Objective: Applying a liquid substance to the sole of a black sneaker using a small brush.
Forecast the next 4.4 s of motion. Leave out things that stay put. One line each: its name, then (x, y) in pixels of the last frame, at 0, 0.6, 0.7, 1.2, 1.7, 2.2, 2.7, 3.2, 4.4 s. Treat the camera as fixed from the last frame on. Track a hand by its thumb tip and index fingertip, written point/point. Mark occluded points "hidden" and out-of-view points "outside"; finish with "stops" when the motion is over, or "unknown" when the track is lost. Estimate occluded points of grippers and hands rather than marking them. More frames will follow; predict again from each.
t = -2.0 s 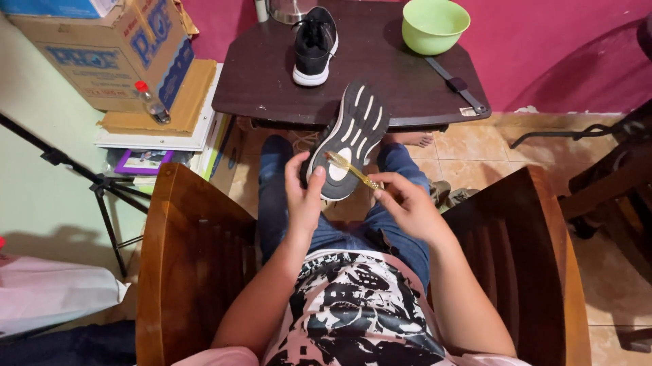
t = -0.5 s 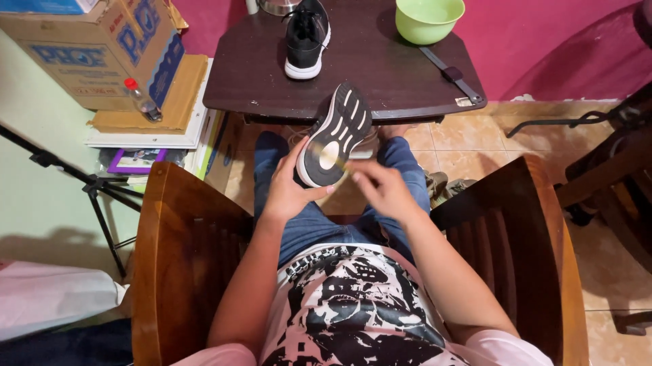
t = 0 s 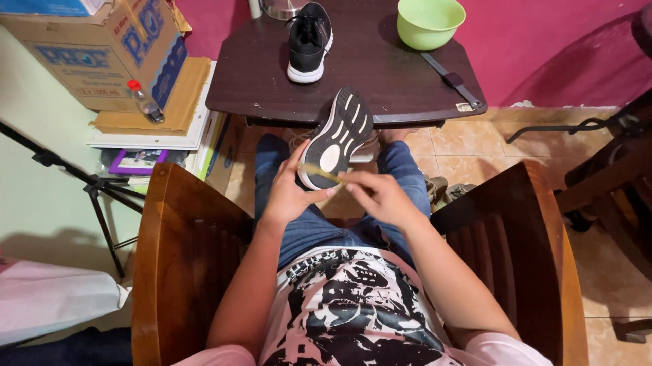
black sneaker with white midsole: (335, 139) (334, 137) (332, 138) (330, 136) (331, 145) (330, 155) (331, 155) (331, 155) (336, 159)
yellow toothbrush: (329, 176) (365, 143) (359, 162) (350, 173) (360, 178) (359, 180) (358, 181) (366, 176) (354, 174)
left hand: (335, 195)/(307, 140) (335, 192)/(305, 138) (335, 190)/(304, 138) (333, 187)/(302, 139) (345, 198)/(305, 162) (342, 214)/(302, 176) (342, 216)/(303, 173) (342, 217)/(303, 175) (351, 218)/(312, 176)
right hand: (350, 178)/(343, 171) (373, 170)/(368, 160) (377, 175)/(372, 164) (371, 187)/(364, 175) (368, 196)/(363, 198) (365, 199)/(359, 201) (364, 201)/(361, 202) (365, 197)/(359, 198) (358, 197)/(352, 193)

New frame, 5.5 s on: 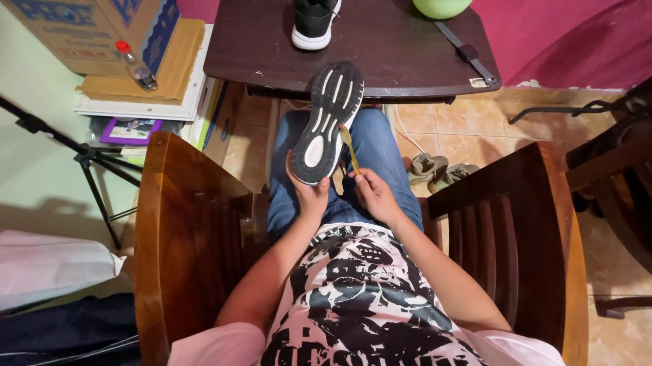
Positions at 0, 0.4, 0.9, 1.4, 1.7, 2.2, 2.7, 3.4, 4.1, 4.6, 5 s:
black sneaker with white midsole: (326, 122) (326, 121) (332, 110) (331, 111) (332, 114) (339, 108) (352, 82) (338, 102) (340, 102) (339, 103) (334, 104)
yellow toothbrush: (352, 155) (350, 155) (352, 145) (338, 130) (337, 159) (399, 102) (407, 106) (377, 140) (355, 148) (368, 131) (358, 146)
left hand: (332, 178)/(292, 152) (339, 169)/(291, 141) (332, 159)/(296, 117) (330, 161)/(305, 113) (328, 162)/(310, 111) (326, 168)/(351, 126) (336, 102)/(363, 107) (314, 135)/(326, 128) (311, 144)/(320, 135) (305, 136)/(320, 130) (308, 141)/(320, 126)
right hand: (360, 176)/(350, 175) (359, 178)/(349, 177) (361, 171)/(358, 178) (360, 154)/(360, 161) (364, 163)/(366, 173) (411, 119)/(408, 139) (437, 127)/(431, 123) (408, 161)/(397, 147) (390, 166)/(377, 152) (395, 158)/(382, 141) (399, 159)/(386, 146)

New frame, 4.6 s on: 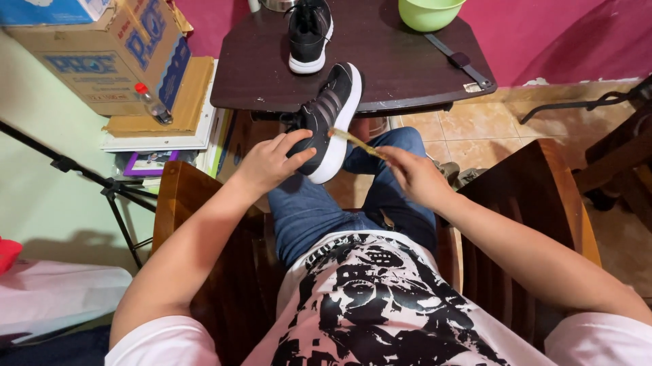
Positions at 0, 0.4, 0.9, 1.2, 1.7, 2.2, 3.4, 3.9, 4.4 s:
black sneaker with white midsole: (328, 121) (325, 122) (328, 120) (325, 116) (319, 107) (309, 109) (318, 112) (321, 117) (322, 118)
yellow toothbrush: (361, 144) (353, 159) (363, 155) (366, 151) (367, 149) (376, 136) (368, 133) stops
left hand: (299, 153)/(313, 147) (305, 158)/(312, 143) (311, 154)/(319, 139) (317, 155)/(328, 126) (316, 144)/(308, 96) (310, 148)/(310, 114) (317, 158)/(321, 131) (318, 162)/(327, 141) (318, 163)/(328, 144)
right hand: (389, 167)/(375, 152) (394, 168)/(379, 156) (401, 163)/(389, 155) (406, 158)/(395, 150) (410, 157)/(396, 147) (413, 154)/(404, 140) (406, 157)/(393, 145) (404, 159)/(391, 145) (402, 160)/(389, 144)

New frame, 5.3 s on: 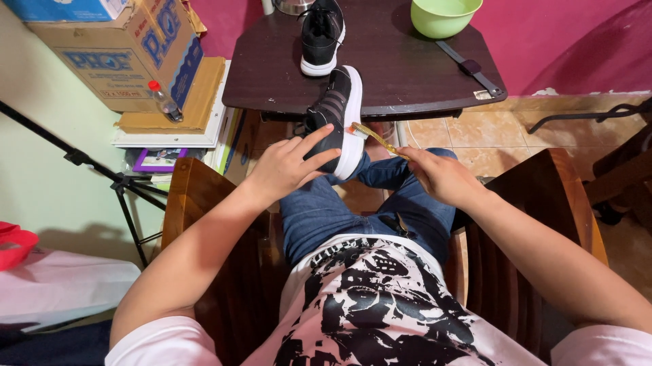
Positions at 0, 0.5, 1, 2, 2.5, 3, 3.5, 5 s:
black sneaker with white midsole: (336, 121) (339, 122) (341, 124) (344, 122) (347, 123) (345, 122) (339, 118) (350, 174)
yellow toothbrush: (379, 139) (379, 138) (376, 153) (367, 154) (359, 159) (388, 133) (391, 138) (386, 184)
left hand: (327, 166)/(340, 149) (326, 168)/(341, 154) (325, 164)/(345, 158) (320, 155)/(339, 156) (324, 155)/(342, 160) (324, 156)/(343, 155) (323, 158)/(339, 137) (366, 234)/(335, 164)
right hand: (410, 165)/(399, 149) (412, 166)/(400, 148) (414, 167)/(402, 157) (405, 171)/(393, 157) (401, 174)/(386, 163) (413, 157)/(408, 141) (411, 163)/(409, 160) (412, 183)/(406, 175)

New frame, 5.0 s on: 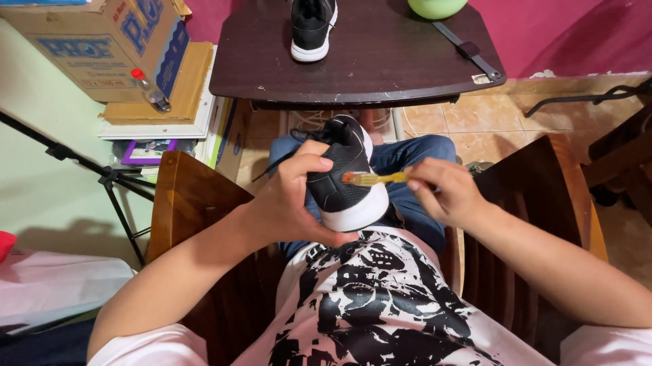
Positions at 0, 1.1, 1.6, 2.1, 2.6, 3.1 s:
black sneaker with white midsole: (343, 173) (343, 148) (344, 148) (334, 164) (342, 186) (339, 180)
yellow toothbrush: (382, 179) (385, 144) (387, 148) (375, 165) (366, 174) (367, 180)
left hand: (361, 235)/(327, 163) (346, 223)/(303, 174) (347, 227)/(303, 184) (356, 227)/(317, 160) (349, 242)/(334, 154) (352, 236)/(331, 142)
right hand: (409, 178)/(403, 169) (416, 166)/(408, 154) (418, 167)/(410, 156) (408, 175)/(402, 168) (400, 178)/(392, 172) (400, 184)/(391, 178)

